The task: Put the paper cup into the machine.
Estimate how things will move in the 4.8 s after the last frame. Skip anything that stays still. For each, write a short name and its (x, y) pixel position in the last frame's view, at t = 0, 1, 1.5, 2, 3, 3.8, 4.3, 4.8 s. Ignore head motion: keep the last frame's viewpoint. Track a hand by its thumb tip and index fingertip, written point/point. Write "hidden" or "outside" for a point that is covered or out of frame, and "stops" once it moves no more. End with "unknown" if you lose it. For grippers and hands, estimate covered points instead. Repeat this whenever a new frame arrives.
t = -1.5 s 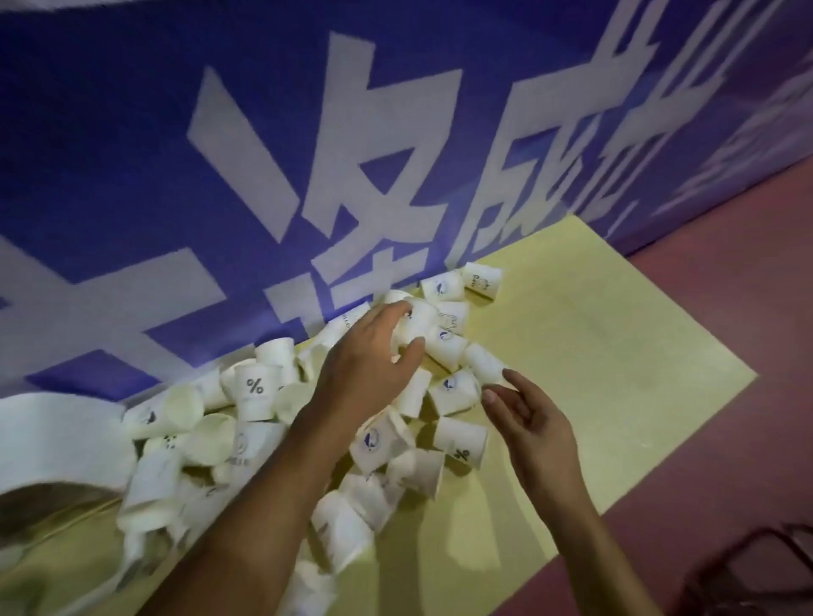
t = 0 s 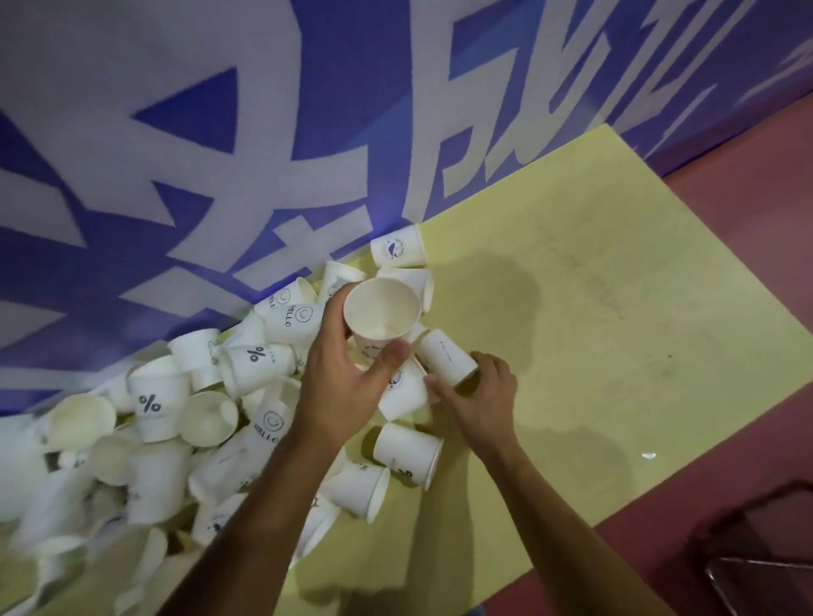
white paper cup with black print: (381, 318) outside outside outside hidden hidden hidden hidden
white paper cup with faint lettering: (446, 357) outside outside outside outside outside outside outside
left hand: (410, 336)/(361, 285) outside outside outside outside outside outside (351, 345)/(322, 282)
right hand: (430, 376)/(468, 362) outside outside outside outside outside outside (363, 448)/(387, 394)

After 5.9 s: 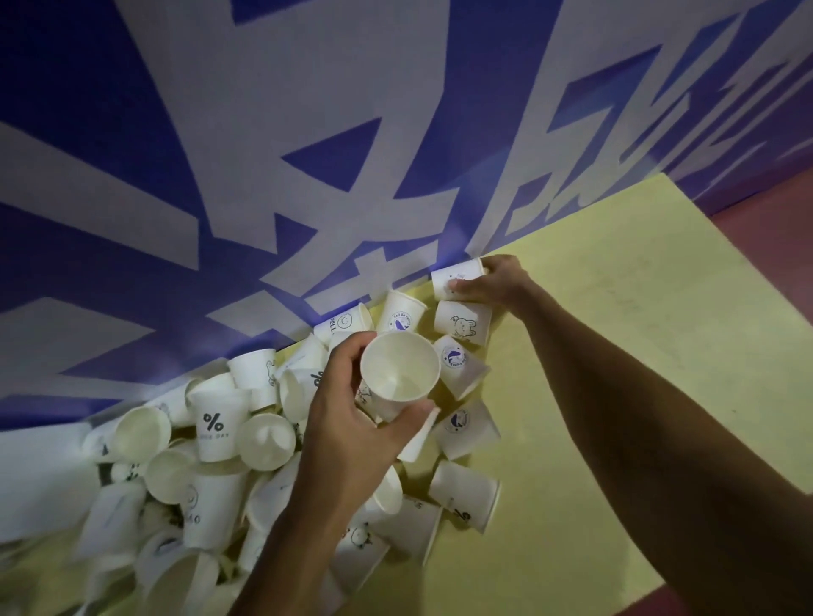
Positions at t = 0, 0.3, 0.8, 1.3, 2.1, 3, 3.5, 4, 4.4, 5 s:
white paper cup with dark mark: (399, 373) (383, 389) outside outside outside hidden hidden hidden hidden hidden
white paper cup with blue logo: (459, 279) (471, 275) (242, 549) outside outside outside outside outside stops
white paper cup with blue logo: (459, 366) (459, 366) (459, 366) (459, 366) (459, 366) (459, 366) (459, 366) (459, 366) (459, 366) (476, 361)
left hand: (436, 410)/(377, 334) (419, 431)/(364, 349) outside outside outside outside outside outside outside (469, 415)/(480, 355)
right hand: (443, 283)/(469, 275) (459, 281)/(487, 258) (229, 556)/(280, 451) outside outside outside outside outside outside (509, 540)/(526, 493)

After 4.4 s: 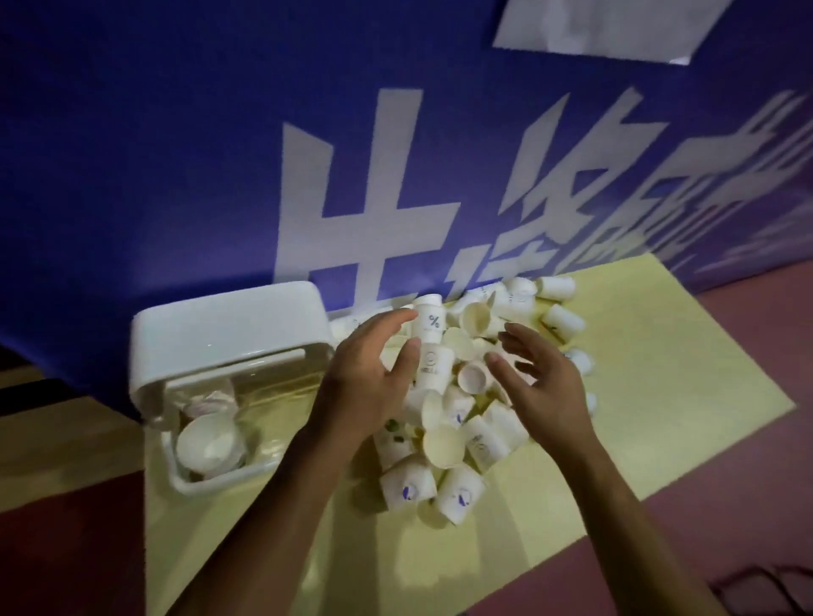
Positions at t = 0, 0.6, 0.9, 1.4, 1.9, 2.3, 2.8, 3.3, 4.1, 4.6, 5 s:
white paper cup with blue logo: (564, 323) (585, 317) (558, 334) (571, 291) (536, 289) (503, 308) (290, 413) (174, 452) (215, 443) hidden hidden
white paper cup with bear drawing: (555, 288) (555, 288) (555, 288) (555, 288) (569, 282) (609, 293) (404, 379) (263, 436) (270, 440) (188, 430) (190, 437)
left hand: (417, 336)/(414, 308) (600, 327)/(603, 298) (568, 327)/(586, 313) (613, 294)/(589, 262) (584, 273)/(547, 258) (545, 290)/(517, 269) (304, 431)/(265, 382) (177, 470)/(131, 432) (232, 459)/(181, 428) (132, 450)/(134, 424) (162, 442)/(172, 412)
right hand: (489, 356)/(502, 326) (657, 351)/(661, 333) (674, 349)/(668, 338) (584, 300)/(593, 284) (566, 297)/(579, 282) (621, 288)/(619, 262) (392, 403)/(414, 337) (246, 472)/(271, 398) (243, 473)/(275, 401) (161, 466)/(196, 396) (160, 471)/(189, 407)

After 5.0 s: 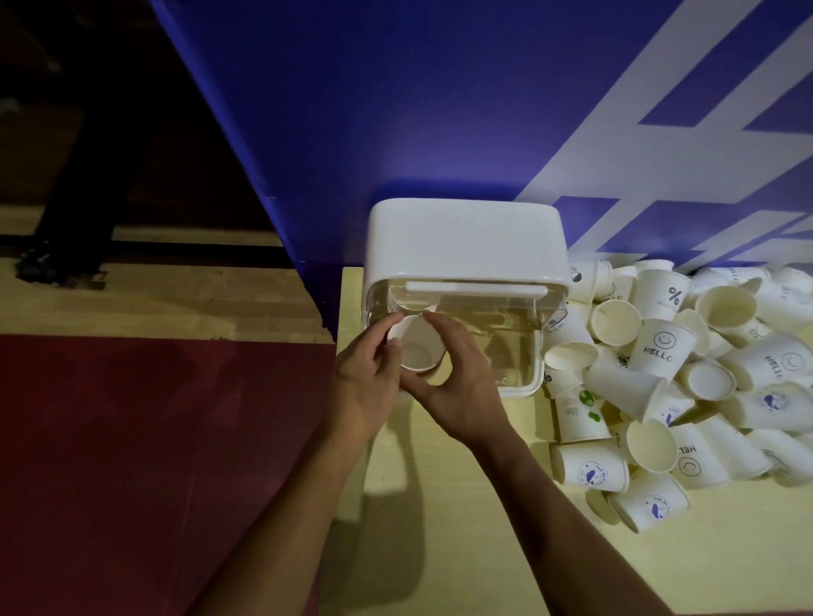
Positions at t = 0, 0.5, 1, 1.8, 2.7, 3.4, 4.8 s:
white paper cup with HELLO smiley: (781, 306) (781, 306) (781, 306) (798, 311) (768, 274) (675, 305) (414, 351)
white paper cup with blue logo: (795, 286) (795, 286) (795, 286) (795, 286) (779, 294) outside (499, 355)
left hand: (392, 340)/(404, 313) (394, 351)/(408, 318) (418, 338)/(422, 311) outside outside outside/(766, 252) (441, 380)/(410, 314)
right hand: (392, 369)/(421, 314) (395, 374)/(423, 320) (483, 370)/(510, 320) outside outside/(778, 288) outside (491, 377)/(518, 322)

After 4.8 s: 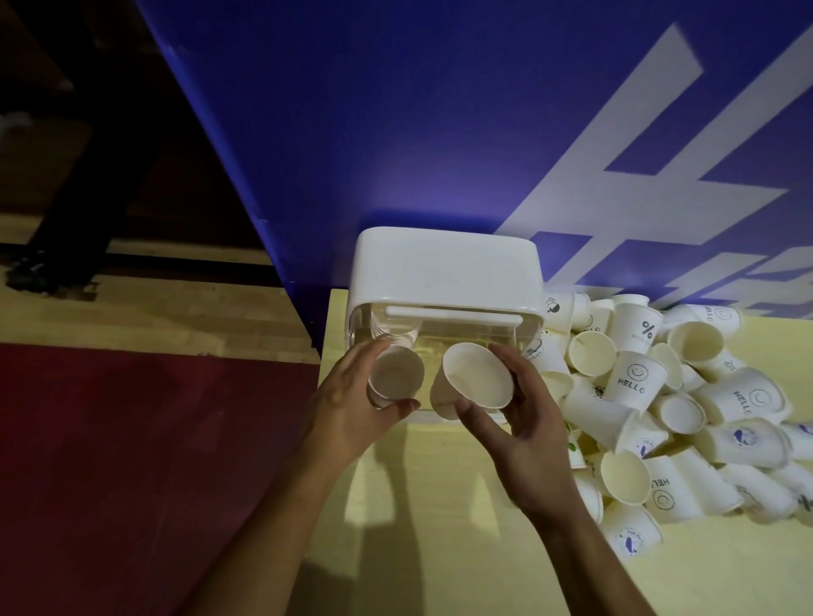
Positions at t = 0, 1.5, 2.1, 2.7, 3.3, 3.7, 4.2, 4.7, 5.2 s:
white paper cup with blue logo: (470, 381) (395, 373) stops
white paper cup with HELLO smiley: (743, 398) (743, 398) (752, 396) (761, 395) outside (799, 355) (496, 418) (485, 371) (484, 381)
white paper cup with blue logo: (798, 439) (798, 439) (798, 439) (798, 439) (799, 436) outside (624, 419) (592, 415) (567, 394)
left hand: (418, 404)/(391, 337) (373, 368)/(377, 336) (765, 370)/(758, 324) (787, 416)/(756, 360) outside outside/(788, 313) (532, 453)/(490, 381) (510, 394)/(475, 343) (493, 383)/(463, 351)
right hand: (460, 402)/(489, 350) (373, 398)/(414, 342) outside outside outside/(803, 448) outside (621, 433)/(633, 383) (578, 434)/(609, 393) (546, 417)/(582, 372)

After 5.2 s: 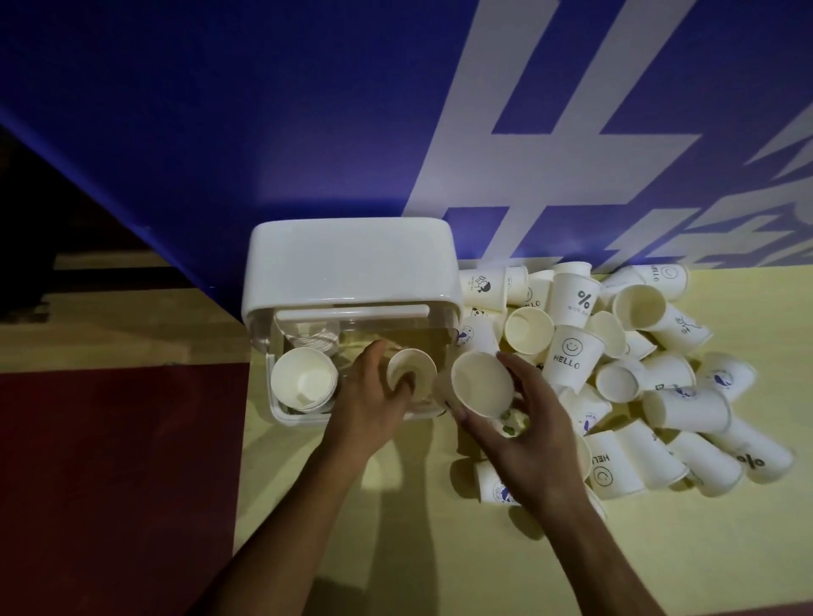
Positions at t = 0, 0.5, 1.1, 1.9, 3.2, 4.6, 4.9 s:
white paper cup with blue logo: (475, 386) (414, 372) (412, 381) hidden hidden hidden hidden
white paper cup with blue logo: (725, 377) (725, 377) (725, 377) (725, 377) outside (426, 385) (417, 379)
white paper cup with percent sign: (753, 450) (753, 450) (753, 450) (753, 450) (753, 450) (552, 393) (538, 403)
left hand: (417, 376)/(389, 344) (390, 360)/(396, 341) (385, 384)/(401, 351) (524, 386)/(517, 340) outside (449, 409)/(411, 353) (441, 403)/(406, 347)
right hand: (454, 414)/(491, 360) (395, 394)/(421, 347) (393, 402)/(423, 358) (605, 407)/(633, 361) (787, 501)/(791, 433) (558, 413)/(574, 356) (542, 419)/(558, 366)

